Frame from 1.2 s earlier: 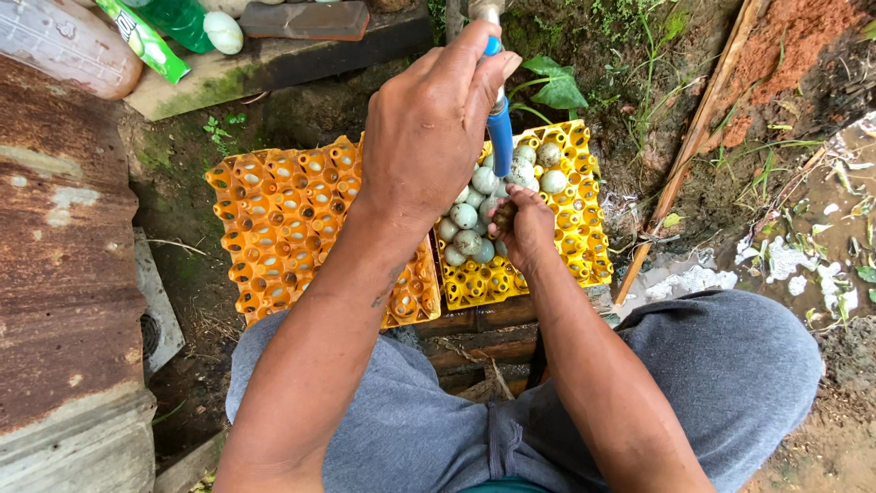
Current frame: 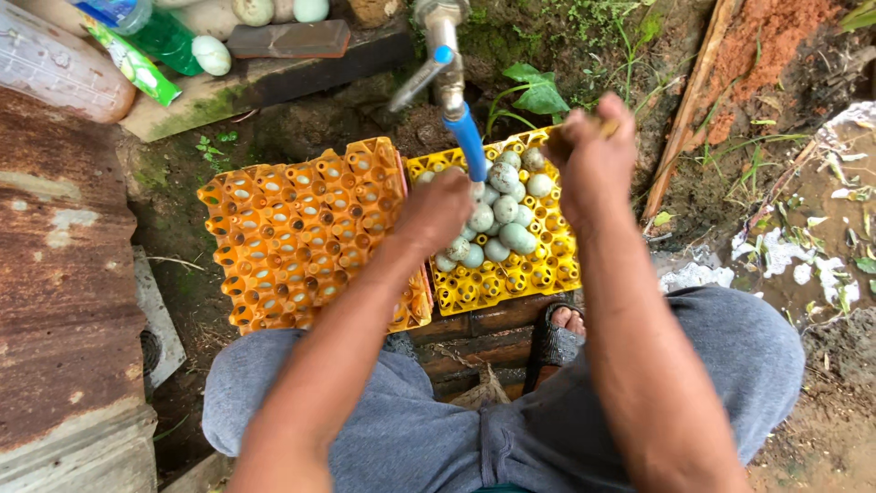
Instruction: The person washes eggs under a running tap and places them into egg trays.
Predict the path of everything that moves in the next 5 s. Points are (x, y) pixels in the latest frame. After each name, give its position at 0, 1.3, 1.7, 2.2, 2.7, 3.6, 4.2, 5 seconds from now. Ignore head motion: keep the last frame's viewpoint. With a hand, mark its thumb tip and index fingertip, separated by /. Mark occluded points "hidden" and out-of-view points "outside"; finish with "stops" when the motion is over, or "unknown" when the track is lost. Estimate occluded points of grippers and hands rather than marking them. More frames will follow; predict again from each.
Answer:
brown scrubbing sponge: (564, 140) (707, 107) (584, 136) (486, 208) (470, 205) (468, 200) (497, 180) (504, 188)
pale blue-green egg: hidden (482, 180) (483, 196) (475, 191) (471, 202) (472, 188) (472, 196) (475, 203)
left hand: (468, 199)/(473, 195) (490, 190)/(487, 159) (467, 182)/(491, 178) (460, 173)/(476, 169) (469, 176)/(486, 179) (461, 176)/(470, 172) (463, 173)/(468, 175) (463, 184)/(474, 186)
right hand: (577, 115)/(600, 100) (661, 109)/(712, 55) (580, 173)/(592, 110) (496, 222)/(487, 200) (482, 205)/(471, 193) (468, 216)/(462, 191) (489, 175)/(488, 162) (500, 184)/(496, 175)

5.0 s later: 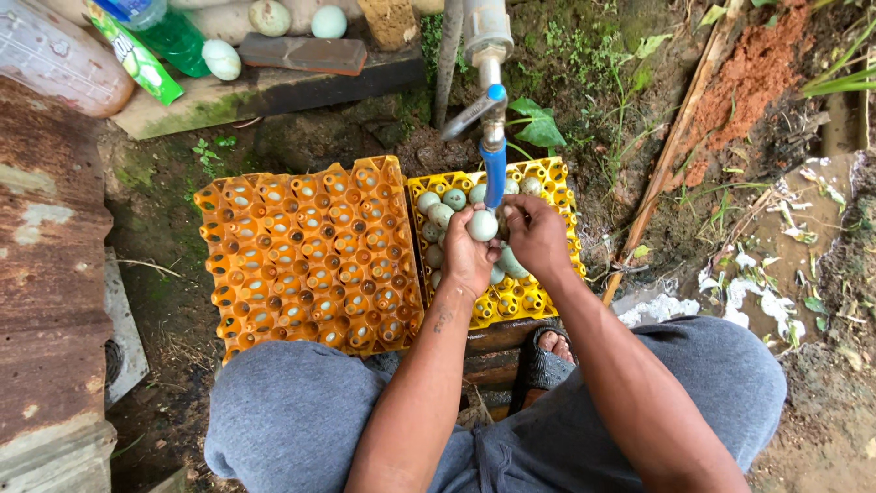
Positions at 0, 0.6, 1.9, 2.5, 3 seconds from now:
brown scrubbing sponge: (511, 212) (515, 208) (480, 225) (511, 205) hidden
right hand: (508, 208)/(504, 199) (506, 202)/(501, 197) (481, 236)/(475, 224) (500, 210)/(499, 192) (480, 252)/(471, 244)

